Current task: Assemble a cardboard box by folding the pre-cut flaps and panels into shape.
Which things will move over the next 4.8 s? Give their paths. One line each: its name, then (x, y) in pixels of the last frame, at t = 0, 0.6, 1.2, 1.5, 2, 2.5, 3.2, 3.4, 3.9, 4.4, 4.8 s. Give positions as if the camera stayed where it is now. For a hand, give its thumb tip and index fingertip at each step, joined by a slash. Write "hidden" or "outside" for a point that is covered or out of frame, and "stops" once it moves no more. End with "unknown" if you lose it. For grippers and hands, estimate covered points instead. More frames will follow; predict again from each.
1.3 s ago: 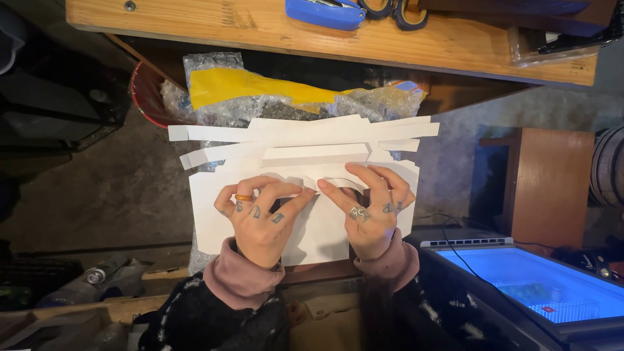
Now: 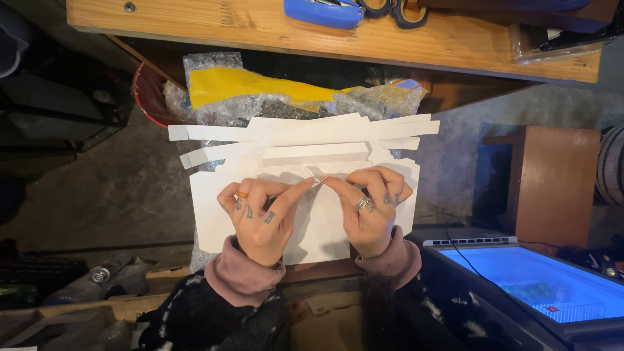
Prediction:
left hand: (296, 184)/(308, 184) (305, 180)/(315, 182) (306, 180)/(312, 181) (308, 179)/(313, 179) (309, 182)/(311, 180) (308, 180)/(311, 180) (305, 177)/(310, 181) (306, 177)/(310, 180) (311, 179)/(310, 182) stops
right hand: (339, 180)/(324, 178) (329, 184)/(323, 179) stops

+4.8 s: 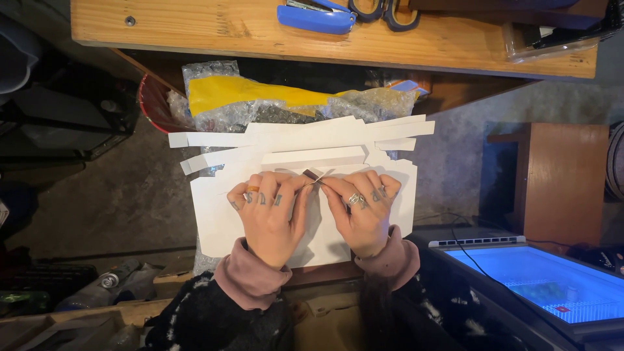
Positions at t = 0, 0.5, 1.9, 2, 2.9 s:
left hand: (308, 184)/(308, 184) (306, 182)/(315, 164) (309, 183)/(317, 189) (312, 182)/(315, 192) (296, 183)/(302, 178)

